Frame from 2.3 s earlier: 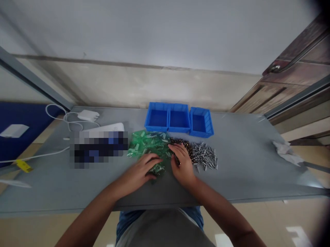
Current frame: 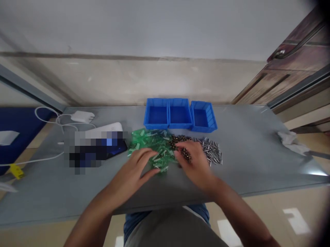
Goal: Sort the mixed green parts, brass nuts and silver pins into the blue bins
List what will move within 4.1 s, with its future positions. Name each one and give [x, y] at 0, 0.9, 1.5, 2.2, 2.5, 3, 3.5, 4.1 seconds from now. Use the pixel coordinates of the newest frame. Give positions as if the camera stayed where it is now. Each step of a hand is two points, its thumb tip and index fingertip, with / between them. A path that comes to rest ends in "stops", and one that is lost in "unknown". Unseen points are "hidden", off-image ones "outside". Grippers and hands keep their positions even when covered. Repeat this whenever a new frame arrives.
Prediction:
green plastic bag of small parts: [163, 156] [167, 149] [167, 143] [168, 145] [170, 145] [172, 146] [165, 143] [171, 142]

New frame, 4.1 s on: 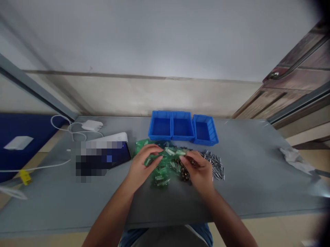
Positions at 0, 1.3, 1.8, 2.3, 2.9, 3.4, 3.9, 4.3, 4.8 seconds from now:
green plastic bag of small parts: [173, 154] [160, 128] stops
green plastic bag of small parts: [161, 180] [161, 173] [162, 170] [170, 158] [169, 152] [173, 155] [168, 155] [169, 156] [174, 125]
left hand: [160, 158]/[162, 153] [166, 176]/[169, 174] [163, 169]/[165, 171] [167, 162]/[167, 156] [164, 160]/[163, 150] [166, 165]/[168, 153] [160, 158]/[162, 151] [165, 163]/[165, 158] [157, 158]/[160, 155]
right hand: [184, 160]/[182, 158] [178, 157]/[176, 154] [179, 156]/[177, 154] [177, 161]/[176, 158] [178, 160]/[180, 145] [177, 158]/[174, 167] [177, 162]/[174, 148] [175, 161]/[172, 161] [181, 137]/[183, 132]

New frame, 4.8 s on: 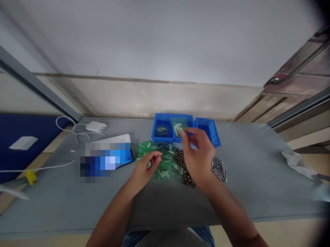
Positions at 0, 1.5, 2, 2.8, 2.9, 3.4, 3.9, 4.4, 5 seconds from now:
green plastic bag of small parts: [179, 128] [165, 130] [165, 130] [165, 130] [165, 130] [165, 130] [165, 130] hidden hidden
green plastic bag of small parts: [163, 172] [170, 164] [170, 163] [170, 159] [167, 156] [175, 156] [181, 121] [165, 131] [165, 131]
left hand: [162, 160]/[164, 157] [163, 167]/[169, 167] [161, 163]/[169, 157] [165, 165]/[168, 159] [163, 162]/[163, 151] [165, 166]/[167, 155] [161, 163]/[164, 159] [161, 165]/[166, 163] [173, 177]/[174, 161]
right hand: [186, 140]/[188, 135] [178, 163]/[177, 162] [177, 162]/[176, 160] [175, 164]/[173, 160] [176, 164]/[174, 158] [176, 162]/[172, 164] [180, 134]/[186, 123] [180, 155]/[179, 150] [179, 159]/[176, 155]

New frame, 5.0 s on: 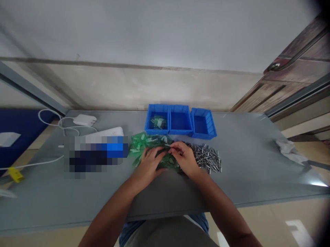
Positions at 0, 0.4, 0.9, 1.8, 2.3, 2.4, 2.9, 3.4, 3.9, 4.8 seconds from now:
green plastic bag of small parts: [164, 158] [163, 152] [164, 153] [163, 146] [167, 148] [165, 147] [163, 152] [164, 114] [158, 123] [158, 123]
left hand: [167, 168]/[168, 153] [158, 155]/[164, 150] [159, 158]/[161, 151] [158, 156]/[159, 143] [159, 158]/[161, 152] [157, 154]/[158, 155] [154, 150]/[155, 159] [155, 152]/[156, 156] [162, 164]/[171, 161] [158, 159]/[162, 160]
right hand: [173, 151]/[171, 147] [172, 150]/[170, 147] [168, 155]/[166, 153] [169, 157]/[169, 139] [169, 151]/[171, 162] [169, 152]/[171, 160] [170, 154]/[165, 146] [170, 125]/[170, 111] [180, 143]/[177, 141] [171, 156]/[168, 152]

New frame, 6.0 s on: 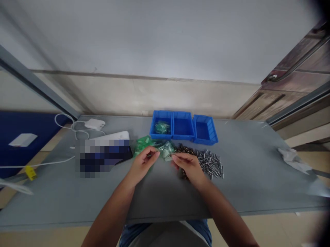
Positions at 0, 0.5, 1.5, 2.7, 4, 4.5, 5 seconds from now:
green plastic bag of small parts: [167, 151] [200, 124] [162, 126] [162, 126] hidden hidden hidden
green plastic bag of small parts: hidden [164, 148] [171, 150] [162, 149] [163, 125] stops
left hand: [160, 155]/[158, 156] [158, 155]/[158, 157] [159, 156]/[160, 155] [157, 151]/[156, 144] [155, 166]/[162, 156] [154, 166]/[163, 158] [151, 163]/[165, 158]
right hand: [173, 157]/[170, 160] [195, 139]/[195, 125] [177, 146]/[172, 144] [172, 159]/[169, 144] [172, 152]/[168, 143] [175, 156]/[170, 150] [173, 156]/[169, 152]

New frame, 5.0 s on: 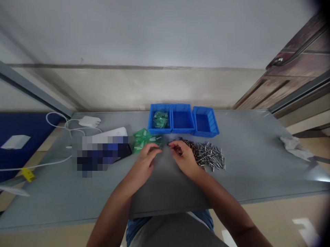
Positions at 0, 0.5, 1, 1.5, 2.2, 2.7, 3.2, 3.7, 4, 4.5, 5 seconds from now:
green plastic bag of small parts: [154, 147] [156, 147] [157, 148] [159, 152] [165, 150] [164, 145] [162, 153] [163, 150] [164, 156] [161, 149] [159, 156]
left hand: [151, 159]/[164, 153] [154, 163]/[164, 158] [157, 158]/[158, 159] [152, 149]/[155, 148] [157, 155]/[165, 155] [157, 153]/[157, 144] [159, 154]/[160, 145] [154, 153]/[155, 142] [156, 155]/[162, 147] [156, 152]/[154, 151] [159, 155]/[160, 154]
right hand: [173, 151]/[169, 146] [171, 152]/[167, 149] [170, 153]/[167, 150] [168, 154]/[167, 152] [175, 152]/[174, 150] [171, 153]/[173, 141] [165, 160]/[162, 150] [172, 153]/[170, 152] [172, 155]/[169, 151] [172, 152]/[169, 154] [167, 162]/[162, 157]

